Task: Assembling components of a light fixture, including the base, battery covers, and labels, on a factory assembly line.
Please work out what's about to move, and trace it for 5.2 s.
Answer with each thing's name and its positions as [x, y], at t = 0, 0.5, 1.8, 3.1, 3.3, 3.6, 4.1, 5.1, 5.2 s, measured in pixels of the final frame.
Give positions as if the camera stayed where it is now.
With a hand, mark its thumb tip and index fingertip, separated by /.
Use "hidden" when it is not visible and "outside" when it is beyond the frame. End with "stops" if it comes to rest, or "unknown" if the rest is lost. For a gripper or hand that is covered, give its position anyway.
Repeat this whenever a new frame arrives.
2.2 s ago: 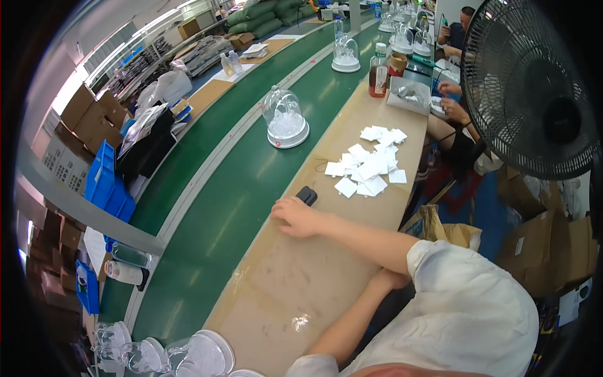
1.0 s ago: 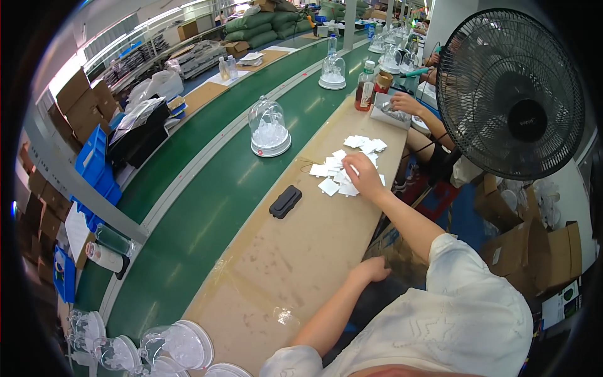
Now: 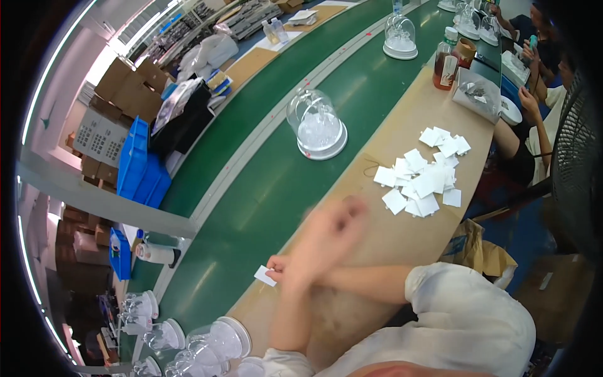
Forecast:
clear dome lamp with white base: [317, 125] [308, 133] [187, 233] [235, 225] [233, 226] [232, 230] [236, 234] [195, 231] [197, 232]
white square battery cover: [267, 275] hidden [220, 221] [215, 236] [214, 238] [215, 243] [222, 248] hidden hidden
left hand: [357, 220]/[357, 211] [314, 145]/[274, 114] [172, 268]/[172, 241] [202, 239]/[205, 222] [193, 236]/[200, 219] [183, 235]/[200, 213] [185, 235]/[215, 212] [193, 233]/[166, 244] [206, 227]/[168, 247]
right hand: [270, 276]/[272, 272] [272, 275]/[267, 267] [223, 216]/[220, 209] [225, 224]/[215, 216] [223, 226]/[213, 220] [223, 231]/[214, 227] [228, 238]/[209, 216] [260, 157]/[238, 152] [258, 161]/[236, 157]

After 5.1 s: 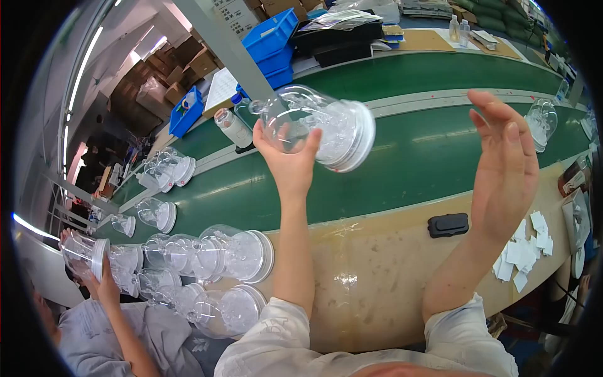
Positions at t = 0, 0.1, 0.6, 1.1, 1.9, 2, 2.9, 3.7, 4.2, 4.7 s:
clear dome lamp with white base: [318, 130] [315, 133] [330, 145] [328, 153] stops
left hand: [317, 130]/[266, 121] [327, 135]/[263, 126] [348, 147]/[286, 128] [436, 212]/[442, 188] [479, 257]/[490, 236] [482, 261]/[493, 234] [479, 259]/[488, 245] [481, 267]/[479, 255] [482, 265]/[487, 250] [491, 253]/[498, 227]
right hand: [514, 126]/[491, 101] [508, 126]/[483, 102] [507, 126]/[479, 97] [519, 153]/[484, 119] [326, 272]/[316, 245] [328, 270]/[318, 244] [330, 261]/[320, 239] [331, 259]/[319, 240] [328, 260]/[317, 241] [384, 217]/[374, 197]

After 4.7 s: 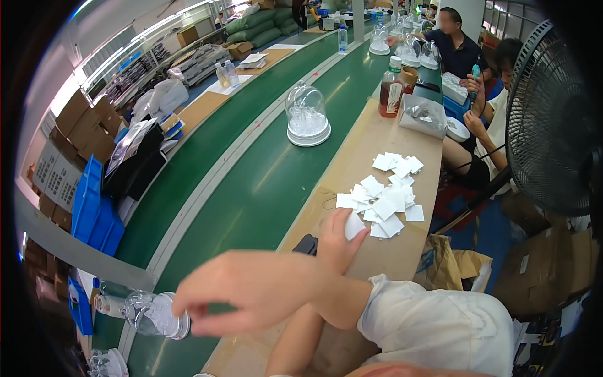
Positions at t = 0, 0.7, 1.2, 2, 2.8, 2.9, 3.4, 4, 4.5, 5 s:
clear dome lamp with white base: [307, 115] [307, 115] [307, 115] [303, 119] [156, 218] [139, 238] [121, 249] [105, 268] [97, 269] [104, 272]
white square battery cover: [354, 225] [193, 247] [227, 235] [223, 217] [203, 191] [196, 221] [192, 232] [189, 249] [166, 248] [148, 275]
left hand: [366, 231]/[350, 211] [160, 255]/[178, 217] [258, 176]/[234, 163] [317, 128]/[271, 104] [133, 260]/[145, 238] [124, 273]/[142, 244] [130, 272]/[139, 235] [131, 281]/[135, 243] [126, 283]/[127, 246] [122, 301]/[126, 255]
right hand: [209, 333]/[194, 324] [216, 253]/[198, 242] [219, 243]/[210, 245] [224, 225]/[211, 240] [232, 176]/[229, 175] [220, 189]/[218, 191] [221, 186]/[217, 186] [225, 219]/[216, 188] [225, 223]/[211, 223] [184, 240]/[196, 261]

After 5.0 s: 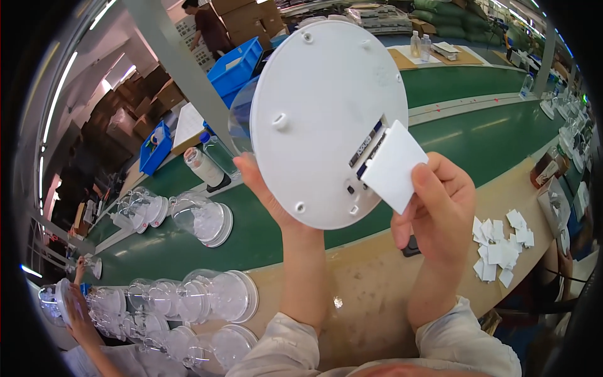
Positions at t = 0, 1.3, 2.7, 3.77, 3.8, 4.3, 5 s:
clear dome lamp with white base: [322, 124] hidden [384, 141] [403, 177] stops
white square battery cover: [396, 167] [368, 165] hidden hidden hidden hidden hidden
right hand: [422, 162]/[413, 185] [395, 176]/[389, 149] [455, 136]/[449, 117] [445, 139]/[432, 129] [445, 140]/[432, 129] [441, 142]/[430, 135] [420, 160]/[408, 157]

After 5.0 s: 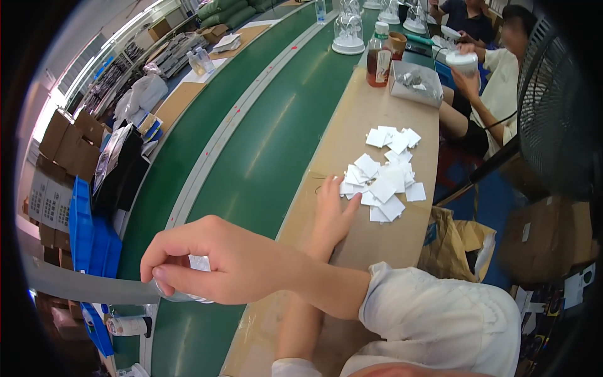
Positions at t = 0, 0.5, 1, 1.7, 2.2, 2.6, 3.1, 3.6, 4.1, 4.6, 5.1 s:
left hand: [357, 199]/[343, 178] [357, 196]/[352, 180] [356, 191]/[352, 184] [355, 198]/[352, 187] [352, 199]/[351, 188] [352, 195]/[352, 186] [353, 192]/[350, 183] [355, 191]/[351, 183] [358, 189]/[350, 184] [359, 188]/[352, 184] [363, 187]/[357, 185]
right hand: [164, 276]/[157, 282] [161, 291]/[156, 298] [157, 333]/[155, 338] [161, 306]/[160, 310] [156, 296]/[156, 301] [156, 294]/[155, 300] [155, 296]/[155, 302] [157, 297]/[156, 302] [157, 298]/[158, 304] [161, 299]/[161, 305] [166, 306]/[166, 307]

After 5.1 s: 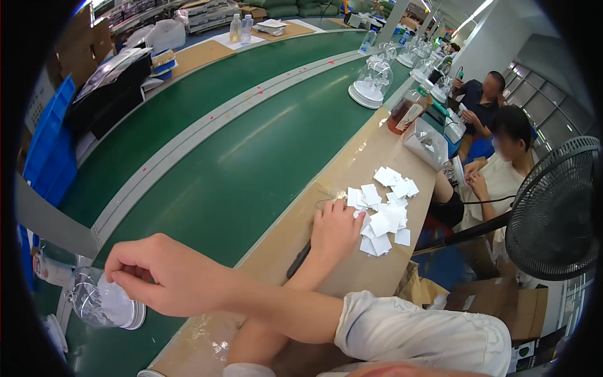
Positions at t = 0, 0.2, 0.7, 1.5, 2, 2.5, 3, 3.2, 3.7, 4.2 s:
left hand: [361, 216]/[353, 213] [363, 217]/[355, 213] [367, 218]/[359, 220] [372, 220]/[367, 220] [366, 215]/[364, 216] [353, 215]/[354, 213] [355, 219]/[357, 210] [350, 221]/[352, 211] [353, 218]/[355, 209] [359, 220]/[359, 213]
right hand: [122, 281]/[120, 282] [140, 286]/[137, 286] [162, 290]/[154, 291] [158, 268]/[148, 280] [167, 256]/[155, 265] [165, 267]/[158, 277] stops

